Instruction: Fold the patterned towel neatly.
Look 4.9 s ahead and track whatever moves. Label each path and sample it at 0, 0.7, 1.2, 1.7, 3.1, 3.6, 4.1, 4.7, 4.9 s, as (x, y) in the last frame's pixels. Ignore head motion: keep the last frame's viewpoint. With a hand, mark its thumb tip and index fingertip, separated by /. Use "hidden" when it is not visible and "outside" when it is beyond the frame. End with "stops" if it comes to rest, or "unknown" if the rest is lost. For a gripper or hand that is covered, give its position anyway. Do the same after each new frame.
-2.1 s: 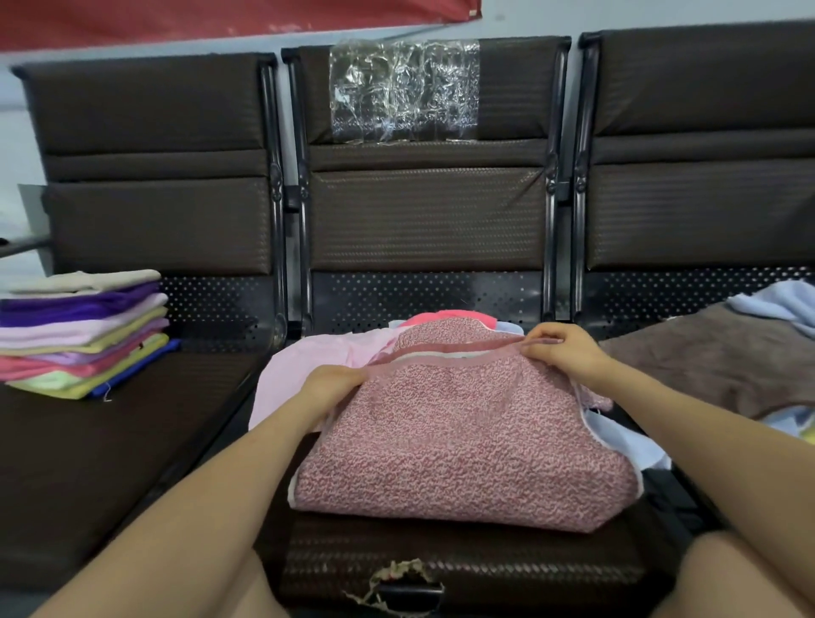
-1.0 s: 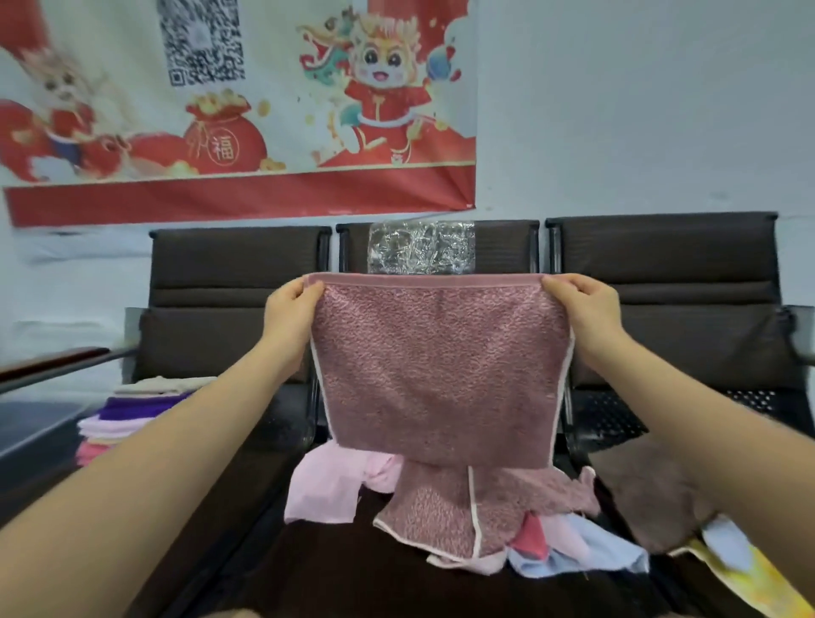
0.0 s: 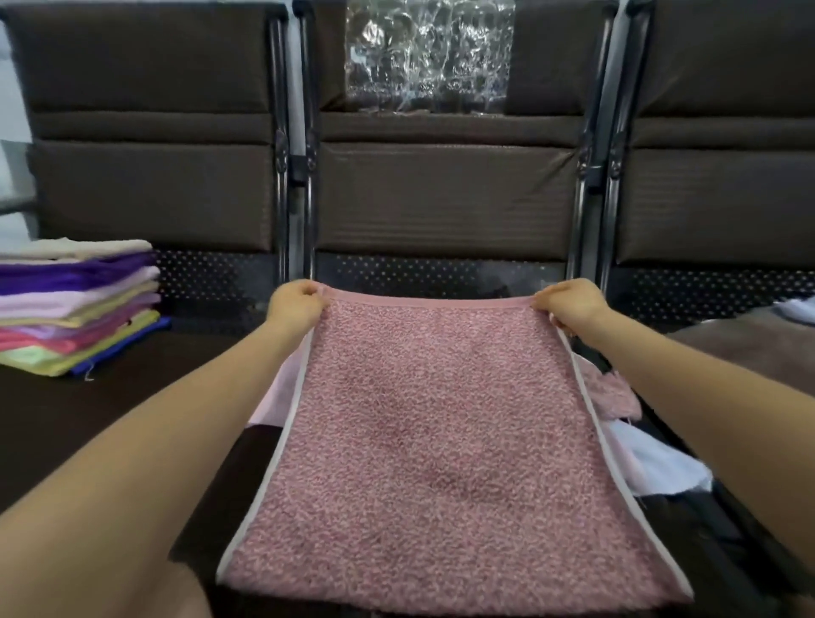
pink patterned towel: (443, 446) (448, 433) (433, 431) (442, 432) (444, 459) (448, 457) (478, 443) (411, 494) (417, 476)
left hand: (322, 296)/(329, 295) (427, 493)/(414, 493) (400, 535)/(384, 508) (337, 503)/(292, 491) (342, 409)/(337, 406) (325, 409)/(295, 430) (341, 430)/(340, 434) (339, 413)/(349, 423) (389, 406)/(381, 431)
right hand: (540, 307)/(535, 303) (439, 532)/(449, 522) (440, 508)/(456, 509) (554, 465)/(596, 471) (527, 392)/(551, 387) (553, 412)/(560, 405) (616, 383)/(619, 391) (401, 408)/(405, 421) (457, 370)/(449, 368)

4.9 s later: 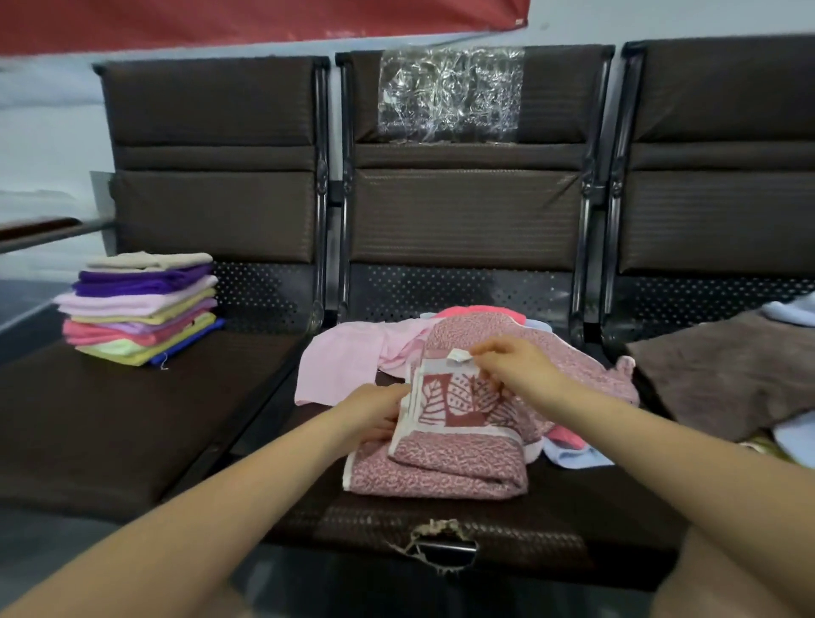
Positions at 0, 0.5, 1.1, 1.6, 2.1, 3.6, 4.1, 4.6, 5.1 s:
pink patterned towel: (443, 436) (423, 424) (416, 426) (327, 332) (246, 338) stops
pink patterned towel: (535, 350) (535, 350) (535, 350) (535, 350) (535, 350) (498, 368) (461, 354) (501, 401) (475, 436)
left hand: (419, 385)/(412, 407) (387, 378)/(397, 383) (396, 396)/(406, 403) (295, 328)/(308, 326) (222, 344)/(210, 336) (536, 387)/(522, 399) (370, 265)/(391, 268) (360, 392)/(355, 397) (364, 379)/(365, 392)
right hand: (475, 355)/(468, 354) (462, 373)/(474, 387) (428, 398)/(421, 404) (350, 314)/(346, 321) (270, 335)/(281, 342) (560, 373)/(563, 378) (514, 389)/(552, 382) (550, 381)/(563, 401) (497, 342)/(506, 363)

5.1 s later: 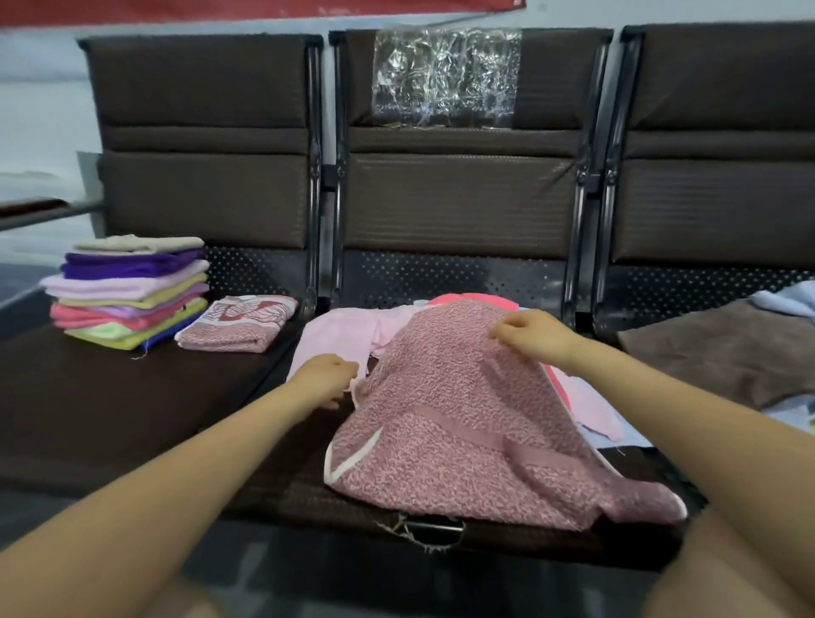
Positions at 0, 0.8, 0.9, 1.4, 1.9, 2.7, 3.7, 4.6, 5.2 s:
pink patterned towel: (465, 420) (455, 363) (454, 364) (465, 423) (457, 399) (449, 441) (467, 409) (478, 395) (468, 373)
left hand: (356, 364)/(357, 378) (332, 259)/(352, 261) (329, 263)/(348, 264) (369, 350)/(369, 375) (379, 297)/(387, 308) (382, 366)/(365, 380) (385, 302)/(384, 300) (424, 404)/(427, 379) (392, 310)/(395, 323)
right hand: (488, 329)/(497, 349) (554, 227)/(541, 233) (547, 230)/(547, 247) (491, 350)/(503, 356) (510, 285)/(509, 294) (492, 382)/(506, 377) (486, 300)/(481, 292) (499, 341)/(509, 343) (445, 396)/(454, 398)

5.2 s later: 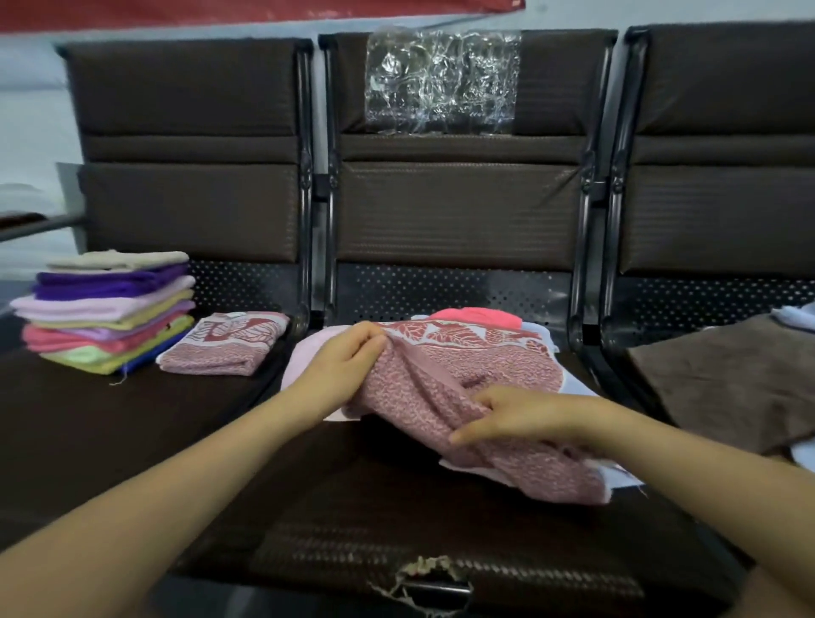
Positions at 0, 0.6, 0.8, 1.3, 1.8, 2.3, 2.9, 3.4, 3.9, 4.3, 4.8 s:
pink patterned towel: (471, 398) (449, 399) (463, 389) (474, 388) (478, 400) (469, 338) (458, 205) (441, 427) (451, 434) (450, 426) (444, 418)
left hand: (387, 335)/(390, 349) (357, 351)/(349, 361) (363, 357)/(351, 365) (385, 314)/(381, 322) (379, 312)/(375, 317) (372, 228)/(371, 237) outside (336, 295)/(340, 297) (346, 311)/(340, 301) (336, 394)/(336, 405) (319, 470)/(321, 453)
right hand: (447, 432)/(457, 434) (531, 379)/(534, 386) (561, 343)/(545, 342) (529, 331)/(528, 331) (527, 330)/(530, 335) (566, 244)/(565, 246) outside/(723, 35) (547, 300)/(565, 320) (521, 321)/(523, 317) (440, 391)/(442, 393) (438, 497)/(432, 471)

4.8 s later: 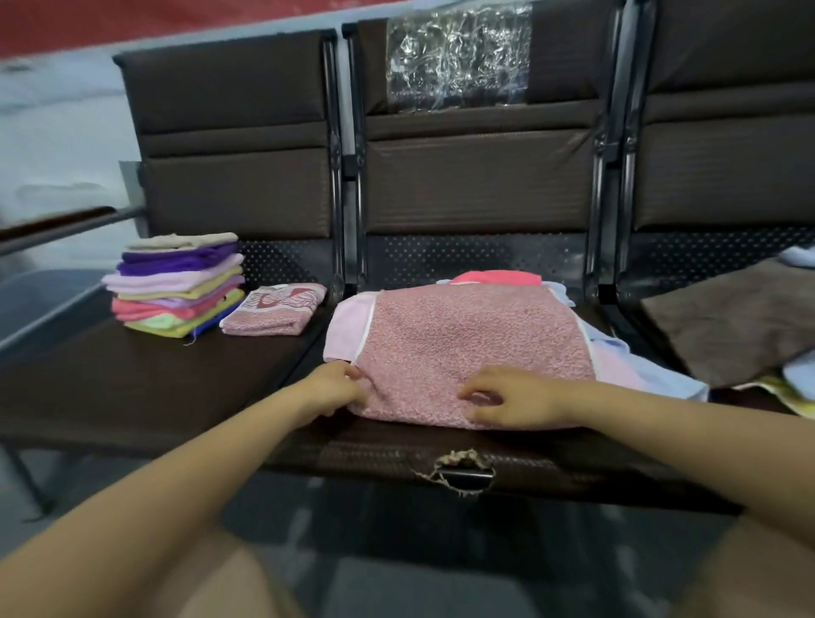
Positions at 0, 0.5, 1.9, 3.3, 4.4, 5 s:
pink patterned towel: (469, 352) (466, 352) (468, 358) (474, 374) (470, 359) (466, 349)
left hand: (366, 398)/(367, 385) (337, 414)/(344, 391) (501, 430)/(503, 409) (385, 389)/(366, 402) (370, 329)/(356, 330) (368, 348)/(364, 357)
right hand: (465, 411)/(459, 396) (463, 408)/(458, 398) (613, 410)/(615, 408) (567, 386)/(580, 409) (552, 303)/(553, 316) (540, 290)/(535, 302)

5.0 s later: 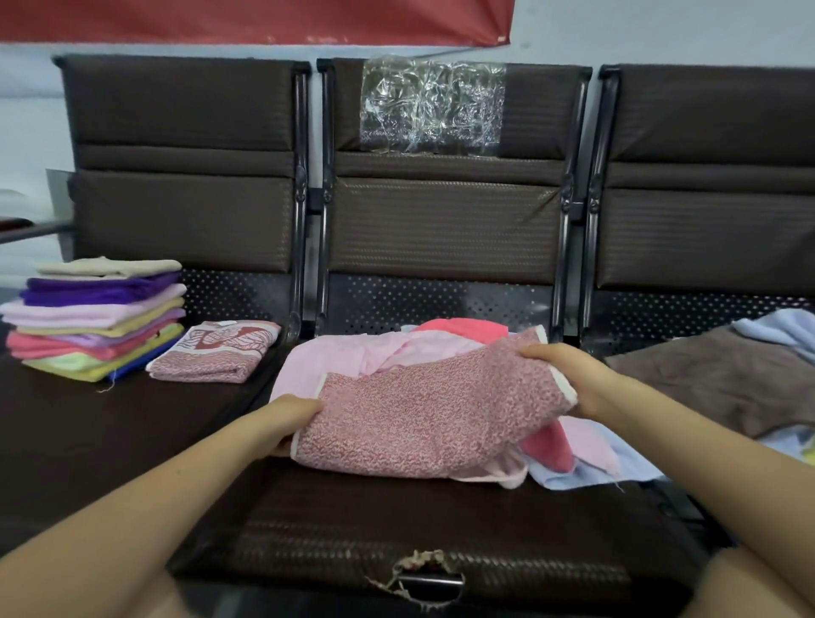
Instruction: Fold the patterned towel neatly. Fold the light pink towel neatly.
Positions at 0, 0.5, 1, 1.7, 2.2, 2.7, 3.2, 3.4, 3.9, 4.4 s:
pink patterned towel: (433, 414) (391, 428) (366, 415) (364, 418) (245, 318) (218, 336) stops
light pink towel: (357, 357) (357, 357) (357, 357) (357, 357) (357, 357) (357, 357) (357, 357) (390, 361) (385, 359) (364, 396)
left hand: (322, 406)/(317, 416) (367, 378)/(366, 392) (343, 366)/(334, 358) (336, 399)/(342, 405) (213, 311)/(209, 313) (186, 347)/(183, 352) (356, 326)/(356, 330) (354, 343)/(353, 356) (322, 341)/(342, 349) (267, 421)/(275, 428)
right hand: (513, 353)/(508, 365) (412, 371)/(400, 365) (402, 405)/(417, 380) (381, 414)/(382, 403) (276, 307)/(282, 308) (240, 341)/(263, 332) (426, 374)/(418, 379) (473, 377)/(478, 392) (451, 377)/(453, 392) (408, 403)/(410, 416)

